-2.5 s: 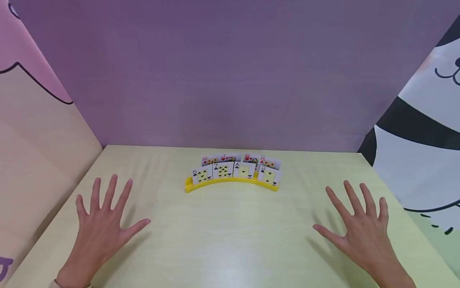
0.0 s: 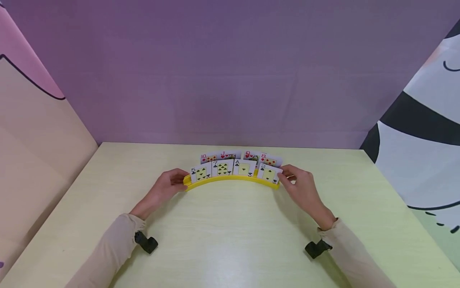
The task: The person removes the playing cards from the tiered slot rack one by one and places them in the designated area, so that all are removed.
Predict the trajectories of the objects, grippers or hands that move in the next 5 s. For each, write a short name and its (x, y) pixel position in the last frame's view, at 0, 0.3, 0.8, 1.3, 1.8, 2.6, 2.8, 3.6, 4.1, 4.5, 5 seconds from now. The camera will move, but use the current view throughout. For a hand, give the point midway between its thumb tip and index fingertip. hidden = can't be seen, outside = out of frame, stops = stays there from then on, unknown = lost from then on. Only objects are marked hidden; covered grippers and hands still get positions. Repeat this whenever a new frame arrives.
two of spades playing card: (270, 174) (270, 174) (272, 174) (282, 177) (294, 173) (300, 168) (298, 168) (288, 170) stops
right hand: (285, 172) (286, 172) (289, 171) (299, 171) (314, 170) (313, 163) (310, 162) (300, 167) (300, 170) stops

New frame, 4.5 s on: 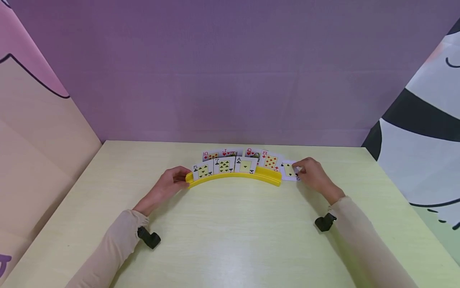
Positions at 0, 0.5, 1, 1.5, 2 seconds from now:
right hand: (302, 169) (302, 169) (300, 166) (290, 164) (279, 157)

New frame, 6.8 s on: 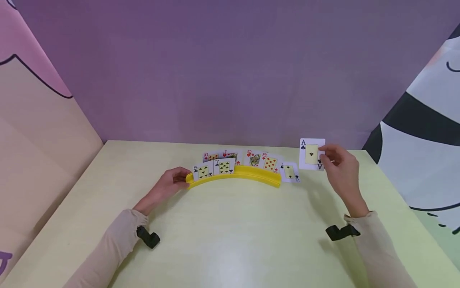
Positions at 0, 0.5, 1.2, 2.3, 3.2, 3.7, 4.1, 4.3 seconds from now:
ace of clubs playing card: (312, 154) (314, 168) (311, 173) (310, 173) (308, 169) (308, 169) hidden hidden
right hand: (326, 152) (326, 164) (321, 173) (318, 173) (313, 164) (303, 156) (293, 153) (284, 153)

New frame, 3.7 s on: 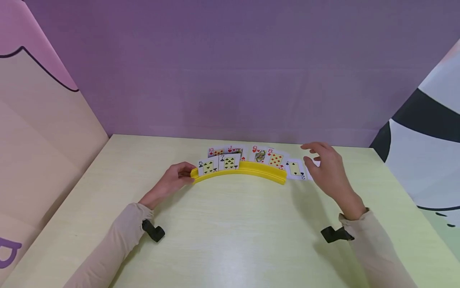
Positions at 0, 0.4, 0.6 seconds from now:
right hand: (310, 153) (299, 150) (290, 150)

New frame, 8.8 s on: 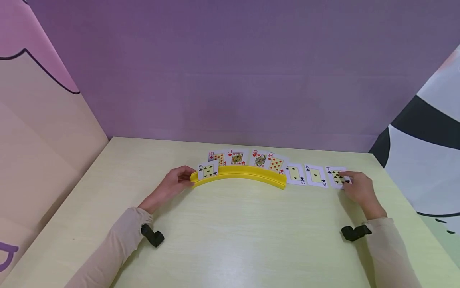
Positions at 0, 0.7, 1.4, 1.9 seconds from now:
right hand: (347, 177) (345, 178) (337, 170) (323, 162)

